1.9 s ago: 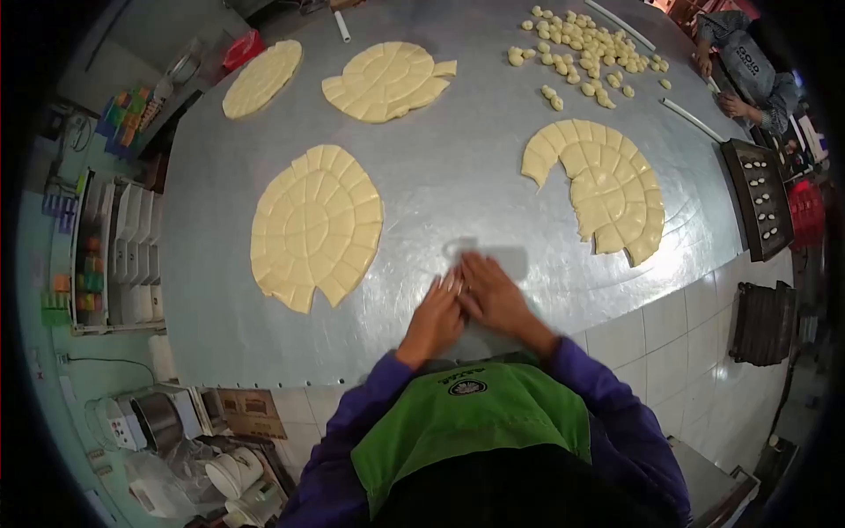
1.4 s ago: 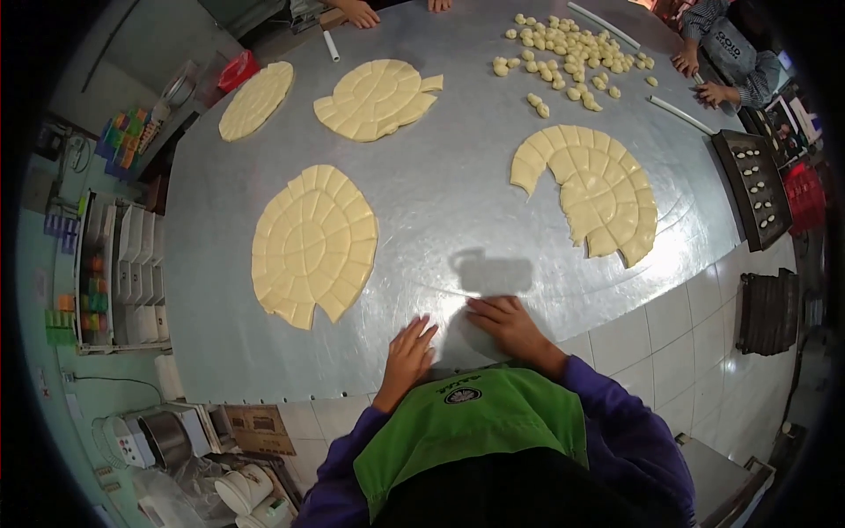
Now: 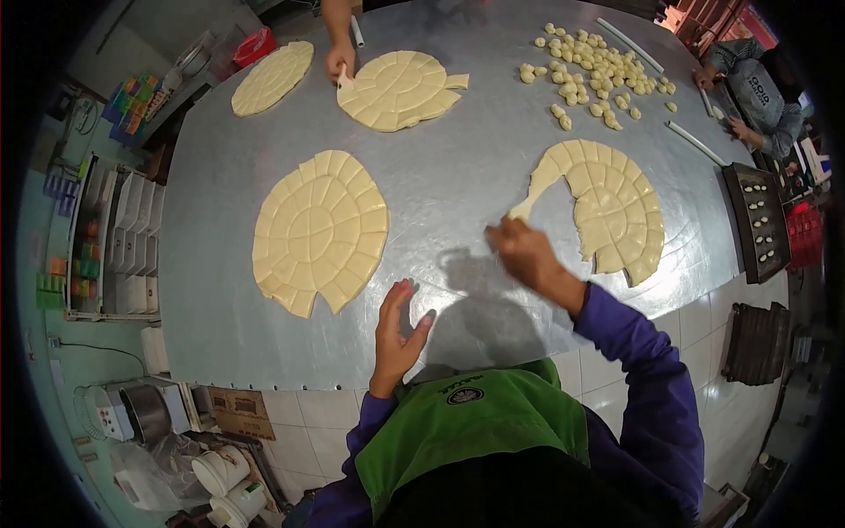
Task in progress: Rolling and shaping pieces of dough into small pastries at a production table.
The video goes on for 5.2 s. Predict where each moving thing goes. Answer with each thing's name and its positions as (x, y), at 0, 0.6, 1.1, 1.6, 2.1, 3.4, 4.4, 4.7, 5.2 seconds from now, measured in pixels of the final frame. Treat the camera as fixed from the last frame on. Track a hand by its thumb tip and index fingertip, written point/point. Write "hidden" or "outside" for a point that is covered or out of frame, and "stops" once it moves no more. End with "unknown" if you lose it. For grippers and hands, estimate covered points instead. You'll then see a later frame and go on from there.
pale dough piece: (520, 211) (454, 316) (444, 326) (429, 346) (413, 367) hidden hidden hidden hidden
pale dough piece: (547, 172) (547, 172) (547, 172) (547, 172) (547, 172) (547, 172) (471, 253) (436, 297) (444, 317)
left hand: (428, 318)/(412, 286) (463, 332)/(454, 292) (456, 326)/(462, 313) (463, 341)/(472, 339) (415, 371)/(426, 377) (450, 317)/(448, 291) (402, 308)/(402, 285) (439, 308)/(430, 268) (453, 321)/(465, 304)
right hand: (504, 247)/(495, 234) (463, 316)/(462, 298) (472, 337)/(451, 317) (467, 345)/(466, 325) (574, 298)/(564, 313) (552, 134)/(558, 119) (469, 274)/(462, 265) (446, 292)/(434, 276) (464, 334)/(450, 298)

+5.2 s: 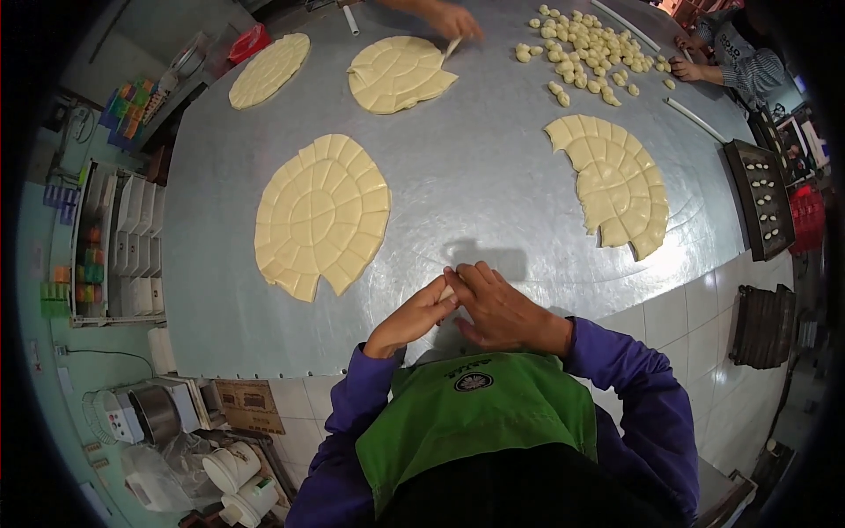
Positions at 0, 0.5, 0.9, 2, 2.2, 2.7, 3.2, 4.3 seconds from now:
pale dough piece: (448, 292) (456, 327) hidden hidden hidden hidden hidden hidden
pale dough piece: (614, 235) (614, 235) (614, 235) (614, 235) (614, 235) (619, 234) (550, 313) hidden
left hand: (458, 297)/(469, 280) (440, 323)/(464, 343) (420, 300)/(414, 269) (459, 279)/(456, 248) (429, 295)/(426, 271) (439, 288)/(431, 263) (468, 299)/(464, 262) (474, 297)/(478, 285)
right hand: (469, 310)/(453, 273) (474, 322)/(484, 327) (530, 267)/(524, 243) (624, 104)/(601, 100) (617, 237)/(628, 259) (625, 218)/(627, 231) (538, 314)/(544, 296) (489, 300)/(481, 265)

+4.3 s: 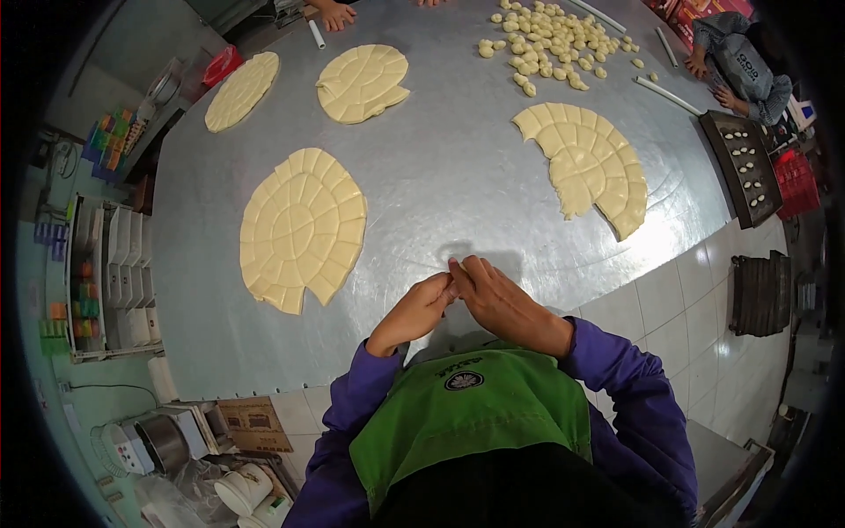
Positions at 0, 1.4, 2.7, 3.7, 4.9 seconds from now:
pale dough piece: (629, 226) (629, 226) (624, 227) (513, 277) hidden
left hand: (456, 294)/(460, 282) (427, 320)/(423, 289) (406, 290)/(401, 270) (516, 303)/(515, 232) (411, 321)/(411, 306)
right hand: (470, 295)/(458, 261) (498, 315)/(487, 290) (624, 224)/(631, 235) (510, 292)/(511, 257) (539, 291)/(530, 277)

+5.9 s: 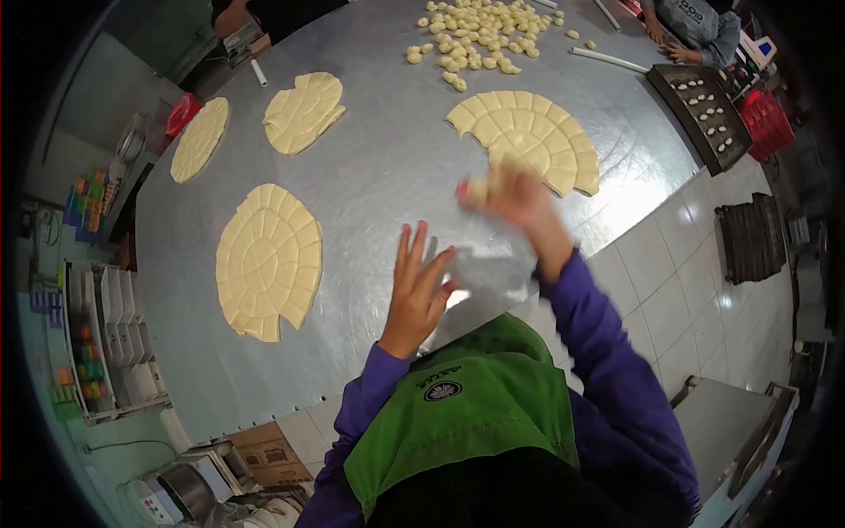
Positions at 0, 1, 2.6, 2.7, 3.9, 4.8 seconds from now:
pale dough piece: (588, 183) (611, 229) hidden hidden (398, 343) (558, 77)
small dough ball: hidden hidden hidden hidden (476, 292) (567, 74)
left hand: (455, 282)/(452, 249) (404, 284)/(406, 267) (388, 298)/(379, 272) (396, 288)/(383, 262) (404, 345)/(394, 329) (447, 306)/(435, 278)
right hand: (504, 158)/(479, 160) (621, 233)/(624, 220) (468, 263)/(460, 235) (453, 258)/(446, 230) (457, 275)/(447, 275) (579, 157)/(593, 164)

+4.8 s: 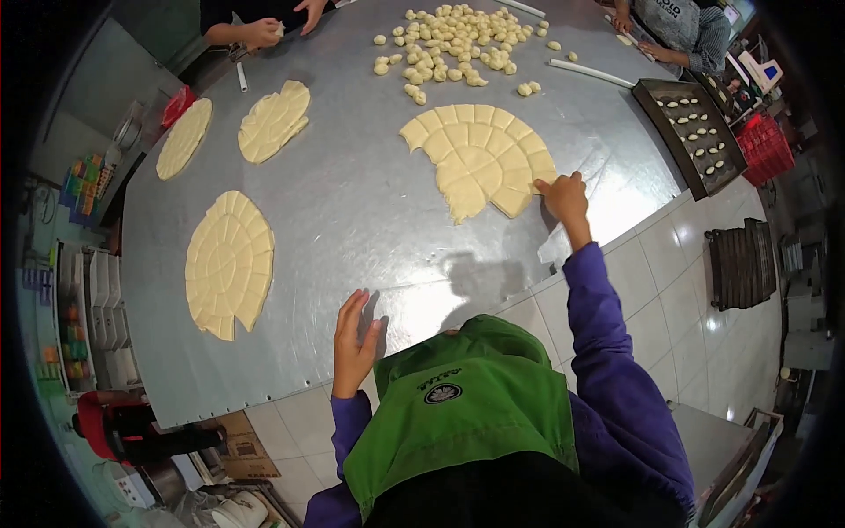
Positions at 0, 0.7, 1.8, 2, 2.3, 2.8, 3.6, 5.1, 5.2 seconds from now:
pale dough piece: (545, 182) (582, 255) (380, 322) (356, 353) (325, 397) hidden hidden hidden hidden
pale dough piece: (541, 164) (541, 164) (541, 164) (541, 164) (541, 164) (541, 164) (541, 164) (380, 300) (371, 303)
left hand: (380, 321)/(370, 292) (425, 319)/(424, 292) (394, 325)/(392, 315) (375, 315)/(373, 327) (335, 351)/(339, 353) (364, 302)/(352, 274) (363, 299)/(355, 276) (391, 306)/(393, 285) (385, 302)/(391, 290)
right hand: (542, 174)/(560, 181) (581, 253)/(585, 235) (398, 327)/(382, 303) (380, 326)/(386, 317) (464, 241)/(459, 264) (377, 297)/(370, 270) (546, 102)/(547, 105) (408, 309)/(381, 282) (398, 309)/(370, 280)

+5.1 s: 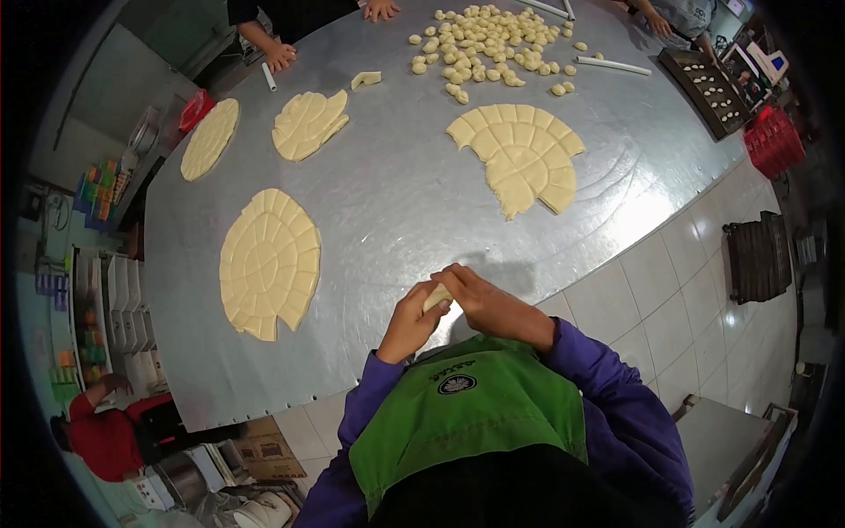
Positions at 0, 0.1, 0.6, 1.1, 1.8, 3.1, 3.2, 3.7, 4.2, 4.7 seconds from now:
pale dough piece: (437, 296) (429, 299) (428, 308) (430, 330) hidden hidden hidden hidden hidden hidden
pale dough piece: (572, 145) (572, 145) (572, 145) (572, 145) (572, 145) (566, 141) (577, 149) (488, 300) (441, 314) (426, 363)
left hand: (446, 302)/(446, 282) (441, 298)/(444, 287) (443, 305)/(450, 306) (437, 303)/(447, 319) (390, 293)/(368, 272) (391, 331)/(378, 310) (392, 325)/(381, 303) (487, 310)/(478, 256) (453, 320)/(451, 309) (412, 342)/(420, 356)
right hand: (464, 304)/(439, 278) (455, 304)/(430, 276) (453, 313)/(455, 301) (444, 320)/(442, 311) (454, 264)/(449, 232) (559, 139)/(572, 141) (578, 140)/(588, 137) (486, 311)/(484, 281) (455, 330)/(432, 297) (462, 323)/(464, 329)

